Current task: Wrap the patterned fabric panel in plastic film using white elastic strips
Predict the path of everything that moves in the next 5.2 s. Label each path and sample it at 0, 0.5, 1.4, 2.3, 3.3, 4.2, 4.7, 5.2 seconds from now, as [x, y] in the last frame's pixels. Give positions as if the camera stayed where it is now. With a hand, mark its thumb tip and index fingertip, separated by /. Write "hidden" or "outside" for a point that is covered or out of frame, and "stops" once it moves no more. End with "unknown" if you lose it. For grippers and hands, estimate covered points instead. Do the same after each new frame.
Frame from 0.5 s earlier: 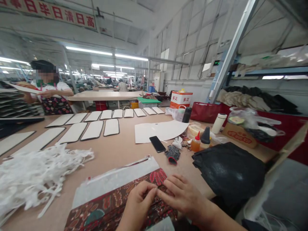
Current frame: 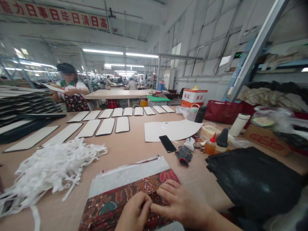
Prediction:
red-brown patterned fabric panel with white backing: [129, 191] [137, 188] [136, 189] [133, 193] [134, 193] [131, 190] [133, 188] [133, 194]
left hand: [150, 202]/[150, 211] [121, 175]/[126, 174] [121, 171]/[123, 171] [106, 177]/[108, 176] [98, 177]/[101, 171] [100, 179]/[104, 178] [115, 171]/[118, 167] unknown
right hand: [163, 210]/[151, 207] [141, 165]/[138, 164] [143, 166]/[141, 168] [122, 171]/[120, 174] [109, 174]/[107, 175] [111, 176]/[111, 176] [144, 163]/[143, 163] [143, 166]/[140, 166]

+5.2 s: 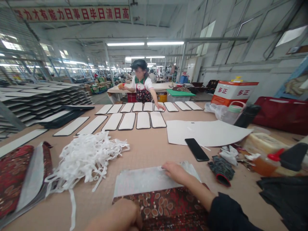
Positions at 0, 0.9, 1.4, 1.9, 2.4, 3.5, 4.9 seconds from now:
red-brown patterned fabric panel with white backing: [155, 201] [155, 220] stops
white elastic strip: hidden hidden hidden [142, 149] [146, 160] [146, 170] [146, 166]
right hand: [168, 174]/[165, 172] [181, 173]/[177, 169] [136, 158]/[131, 157] [157, 135]/[157, 138] [151, 161]/[147, 158] [166, 166]/[164, 167] [165, 165]/[166, 165]

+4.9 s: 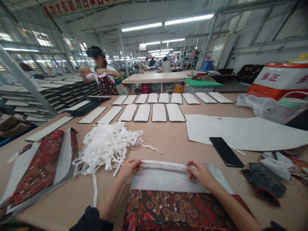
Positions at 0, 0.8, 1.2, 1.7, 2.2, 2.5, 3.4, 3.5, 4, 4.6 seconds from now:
left hand: [141, 161]/[140, 162] [146, 171]/[147, 169] [144, 166]/[143, 167] [143, 165]/[141, 162] [140, 167]/[141, 168] [139, 167]/[141, 169] [141, 167]/[142, 167] [142, 168]/[143, 168] [148, 174]/[158, 167] [173, 172]/[176, 167]

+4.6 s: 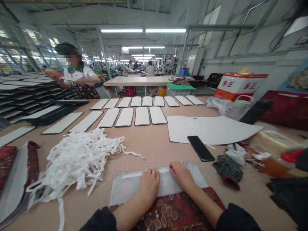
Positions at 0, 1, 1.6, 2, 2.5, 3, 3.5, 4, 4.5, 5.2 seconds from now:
red-brown patterned fabric panel with white backing: [161, 196] [161, 196] [161, 196] [163, 190] [171, 188] [171, 187] [171, 187] [171, 188] [171, 188] [169, 189]
white elastic strip: [147, 172] [155, 171] [156, 170] [161, 169] [158, 169] [161, 168] [160, 168] [160, 168] [159, 169] [156, 170]
left hand: [156, 178]/[159, 172] [162, 177]/[167, 169] [133, 182]/[142, 175] [156, 175]/[158, 177] [189, 165]/[188, 166] [192, 165]/[192, 165] [192, 165]/[192, 166] [191, 167]/[193, 165] [191, 167]/[193, 165] [186, 168]/[187, 169]
right hand: [173, 168]/[172, 169] [193, 165]/[190, 162] [194, 173]/[187, 170] [198, 169]/[196, 170] [197, 167]/[194, 160] [197, 164]/[193, 155] [195, 163]/[194, 162] [194, 160]/[193, 162] [194, 160]/[192, 160] [195, 167]/[189, 166]

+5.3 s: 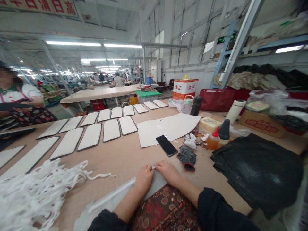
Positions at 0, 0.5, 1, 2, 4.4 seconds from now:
red-brown patterned fabric panel with white backing: [147, 199] [143, 204] [135, 212] [130, 219] [130, 196]
left hand: [152, 173]/[154, 173] [127, 189]/[130, 194] [120, 198]/[122, 202] [99, 214]/[100, 216] [84, 230]/[92, 217]
right hand: [159, 169]/[156, 170] [159, 173]/[156, 174] [146, 184]/[144, 186] [111, 211]/[109, 212] [118, 199]/[111, 202]

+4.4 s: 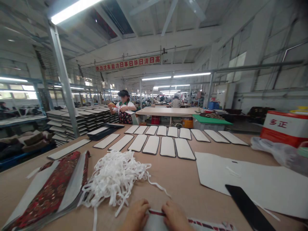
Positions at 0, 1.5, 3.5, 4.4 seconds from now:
red-brown patterned fabric panel with white backing: [185, 227] [150, 216] [160, 227] outside
left hand: [145, 217]/[151, 211] [146, 213]/[148, 202] [151, 216]/[153, 218] [153, 215]/[154, 212]
right hand: [173, 216]/[165, 213] [157, 213]/[151, 204] [155, 205]/[149, 208] [154, 200]/[153, 201]

